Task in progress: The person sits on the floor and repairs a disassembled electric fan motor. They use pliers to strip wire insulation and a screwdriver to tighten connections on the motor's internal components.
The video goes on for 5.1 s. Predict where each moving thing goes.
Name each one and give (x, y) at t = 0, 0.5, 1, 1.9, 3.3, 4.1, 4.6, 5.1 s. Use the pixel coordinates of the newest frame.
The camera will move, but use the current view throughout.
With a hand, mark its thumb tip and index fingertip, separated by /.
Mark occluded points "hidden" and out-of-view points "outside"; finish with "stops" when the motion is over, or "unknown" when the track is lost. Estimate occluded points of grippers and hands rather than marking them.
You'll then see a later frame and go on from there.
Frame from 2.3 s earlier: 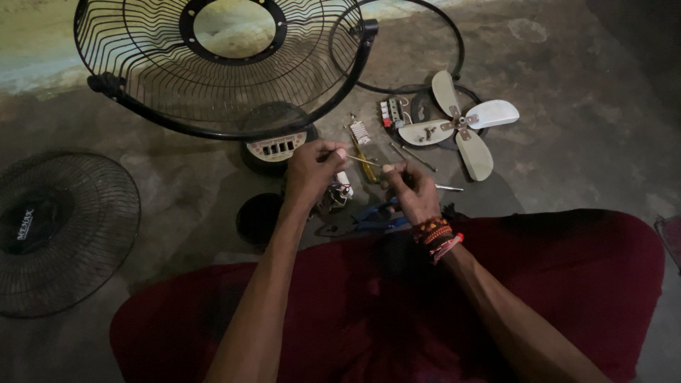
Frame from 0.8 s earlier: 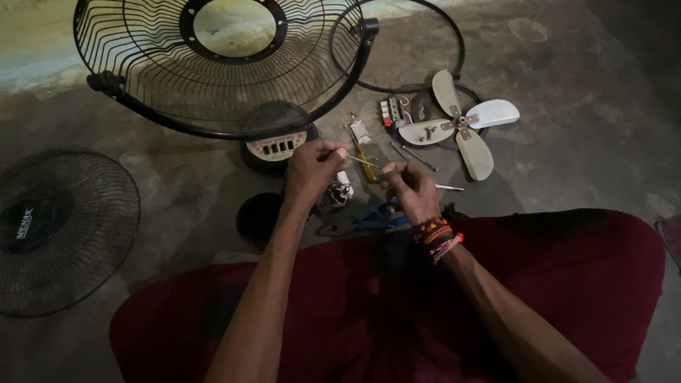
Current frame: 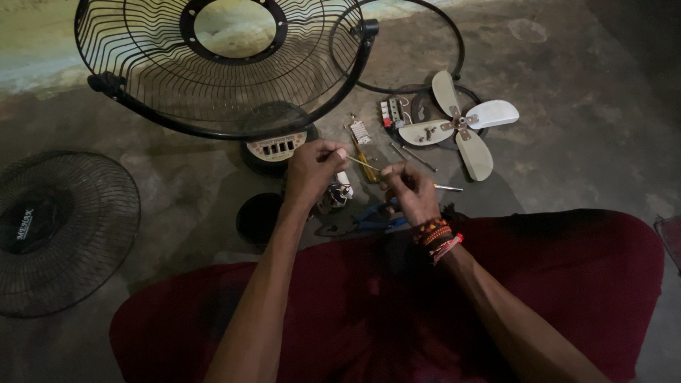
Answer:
long thin metal bolt: (363, 164) (363, 164) (363, 165) (361, 165) (393, 158) stops
blue-handled pliers: (368, 221) (368, 221) (368, 221) (368, 221) (368, 221) (366, 222) (369, 223) (386, 199)
left hand: (342, 151)/(345, 147) (342, 151)/(345, 147) (342, 152)/(345, 147) (342, 150)/(345, 146) (341, 151)/(341, 150) (339, 183)/(320, 164) (328, 183)/(303, 158) (327, 167)/(306, 142)
right hand: (387, 175)/(385, 174) (389, 173)/(385, 172) (386, 173)/(384, 178) (383, 180)/(381, 178) (375, 194)/(375, 185) (374, 238)/(366, 196) (369, 232)/(372, 200) (381, 218)/(385, 208)

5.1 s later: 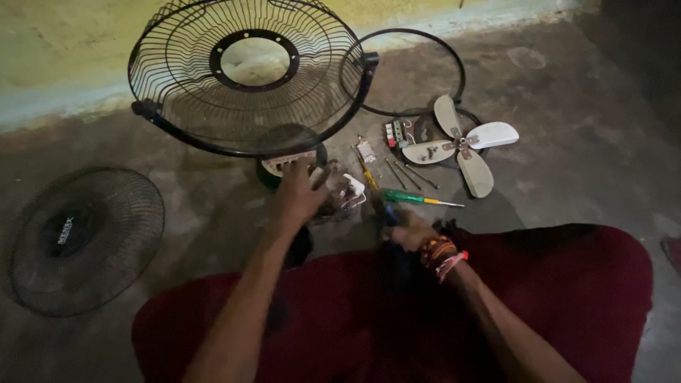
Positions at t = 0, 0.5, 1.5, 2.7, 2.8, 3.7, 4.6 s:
blue-handled pliers: (386, 213) (385, 197) (367, 215) (364, 214) (366, 214) (376, 211) (402, 221)
left hand: (332, 182)/(313, 160) (352, 207)/(334, 167) (336, 207)/(313, 160) (333, 199)/(307, 158) stops
right hand: (384, 232)/(389, 223) (389, 220)/(383, 213) (381, 234)/(376, 225) (372, 239)/(371, 218) (374, 240)/(370, 222) (391, 239)/(391, 204) (338, 186)/(344, 187)

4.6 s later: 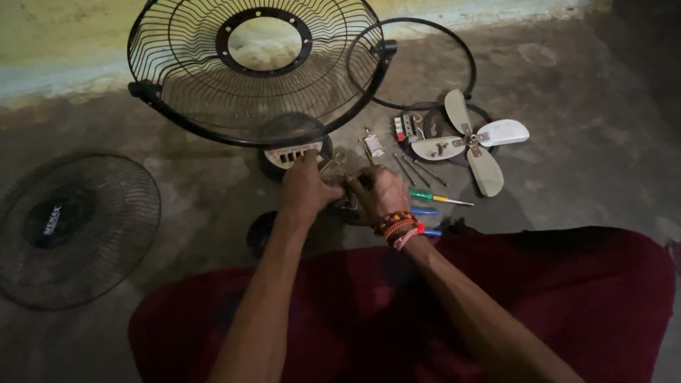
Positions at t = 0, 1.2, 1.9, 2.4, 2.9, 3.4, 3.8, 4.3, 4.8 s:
right hand: (349, 179)/(354, 180) (347, 179)/(357, 174) (349, 181)/(360, 176) (353, 179)/(358, 176) (355, 176)/(361, 180) (364, 174)/(362, 173) stops

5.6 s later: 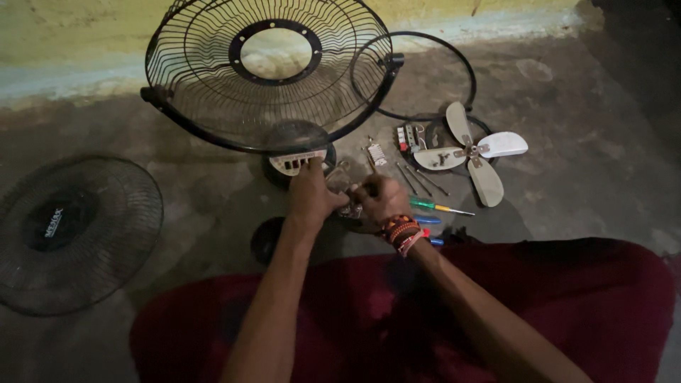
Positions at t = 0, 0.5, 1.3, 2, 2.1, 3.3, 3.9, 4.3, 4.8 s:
fan motor with white capacitor: (339, 187) (338, 186) (339, 188) (339, 188) (340, 188) (279, 185) (267, 184) (256, 182) (284, 187)
left hand: (344, 201)/(319, 158) (345, 200)/(318, 158) (346, 200)/(319, 159) (347, 201)/(320, 158) (347, 200)/(320, 158) (289, 196)/(265, 161) (278, 191)/(257, 162) (268, 187)/(243, 161) (297, 190)/(267, 163)
right hand: (354, 187)/(363, 184) (352, 190)/(359, 191) (356, 184)/(362, 181) (369, 188)/(371, 185) (379, 188)/(380, 183) (351, 226)/(357, 204) (346, 213)/(345, 200) (315, 216)/(313, 209) (342, 216)/(336, 197)

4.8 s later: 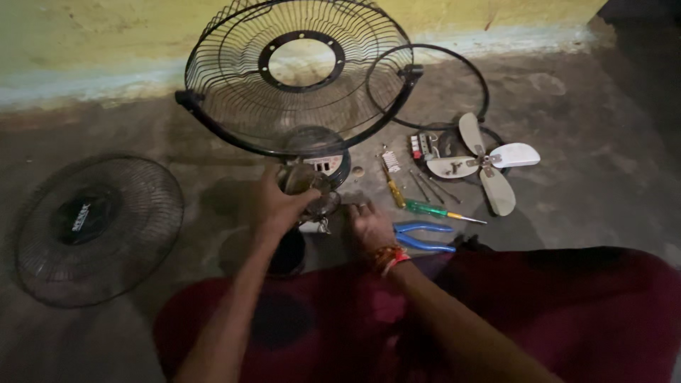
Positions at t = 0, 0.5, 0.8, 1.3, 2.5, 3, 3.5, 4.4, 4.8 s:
long thin metal bolt: hidden hidden hidden (345, 190) (385, 182) (395, 185) (398, 186) (401, 191) (401, 191)
fan motor with white capacitor: (308, 187) (342, 193) (362, 196) (356, 211) (343, 208) stops
left hand: (317, 192)/(289, 165) (349, 205)/(318, 173) (362, 212)/(332, 174) (336, 180)/(332, 181) (365, 167)/(365, 172) (377, 172)/(376, 175) (386, 174)/(384, 174) (392, 188)/(391, 178) (391, 188)/(389, 182)
right hand: (356, 220)/(351, 201) (377, 202)/(380, 201) (371, 207)/(376, 205) (378, 211)/(379, 207) (422, 196)/(418, 191) (421, 196)/(415, 190) (420, 197)/(413, 195) (421, 196)/(414, 204) (425, 200)/(416, 197)

